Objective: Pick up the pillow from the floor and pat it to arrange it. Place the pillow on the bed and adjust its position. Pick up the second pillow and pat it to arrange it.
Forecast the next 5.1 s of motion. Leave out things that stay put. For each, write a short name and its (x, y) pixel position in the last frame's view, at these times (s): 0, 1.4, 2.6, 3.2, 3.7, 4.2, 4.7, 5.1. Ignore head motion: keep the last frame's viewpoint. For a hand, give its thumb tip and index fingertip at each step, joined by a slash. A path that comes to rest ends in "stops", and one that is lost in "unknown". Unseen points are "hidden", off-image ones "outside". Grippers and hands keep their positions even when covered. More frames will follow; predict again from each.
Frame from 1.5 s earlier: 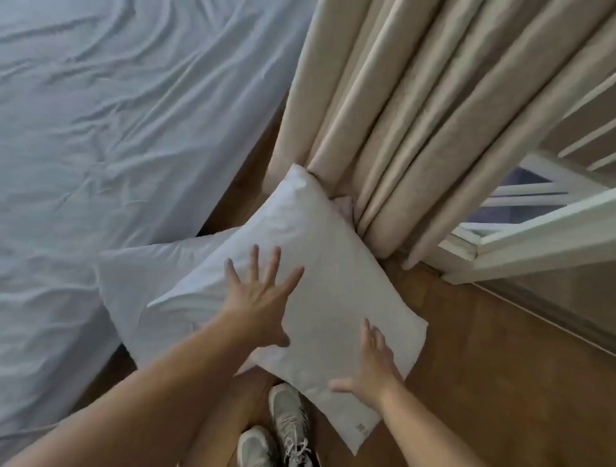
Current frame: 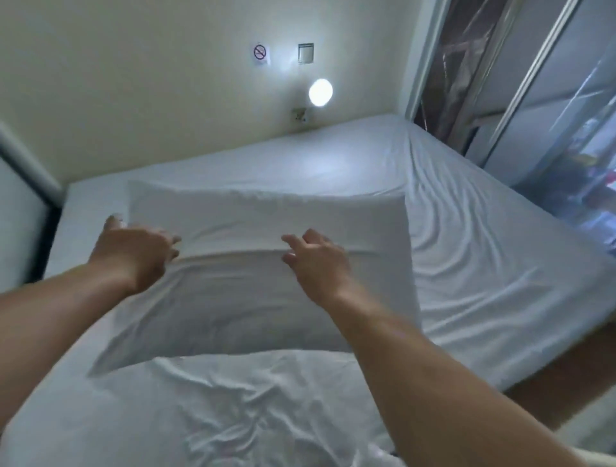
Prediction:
white pillow with small corner logo: (265, 274) hidden (204, 253) (231, 261) (228, 259) (117, 206) (109, 221) (80, 206)
white pillow with gold lettering: hidden outside (321, 233) stops
left hand: (175, 244)/(178, 240) outside (56, 254)/(49, 235) (228, 250)/(222, 233) (221, 239)/(217, 241) (112, 198)/(108, 206) (98, 229)/(75, 234) (50, 198)/(52, 205)
right hand: (285, 254)/(285, 235) outside (241, 259)/(251, 236) (230, 248)/(256, 233) (250, 252)/(255, 252) (148, 179)/(147, 181) (140, 221)/(156, 219) (126, 177)/(133, 177)

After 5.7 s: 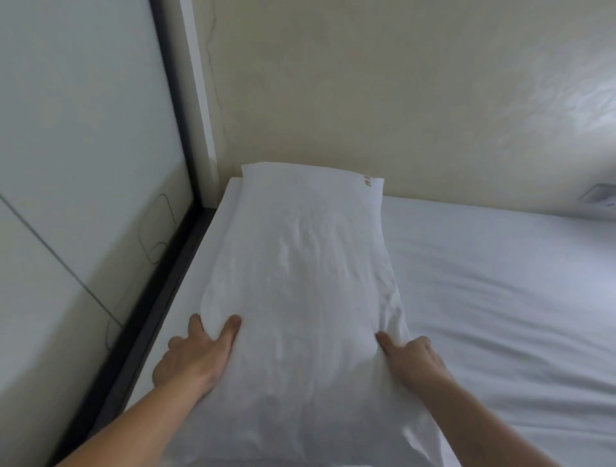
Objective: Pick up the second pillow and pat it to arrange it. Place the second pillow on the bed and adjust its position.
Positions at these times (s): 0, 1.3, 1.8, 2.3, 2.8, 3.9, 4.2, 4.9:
white pillow with small corner logo: (303, 323) (309, 308) stops
right hand: (380, 328)/(412, 344) outside unknown

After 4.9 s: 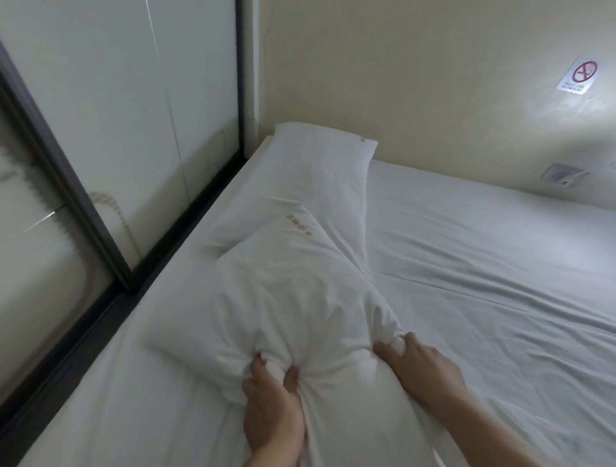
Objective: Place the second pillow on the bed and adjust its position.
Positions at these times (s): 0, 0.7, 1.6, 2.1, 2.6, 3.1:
white pillow with gold lettering: (313, 351) outside outside outside outside outside
left hand: (299, 371)/(264, 361) (172, 416)/(187, 393) outside/(157, 403) outside outside outside
right hand: (376, 344)/(390, 351) outside (233, 395)/(270, 340) outside/(277, 433) outside outside

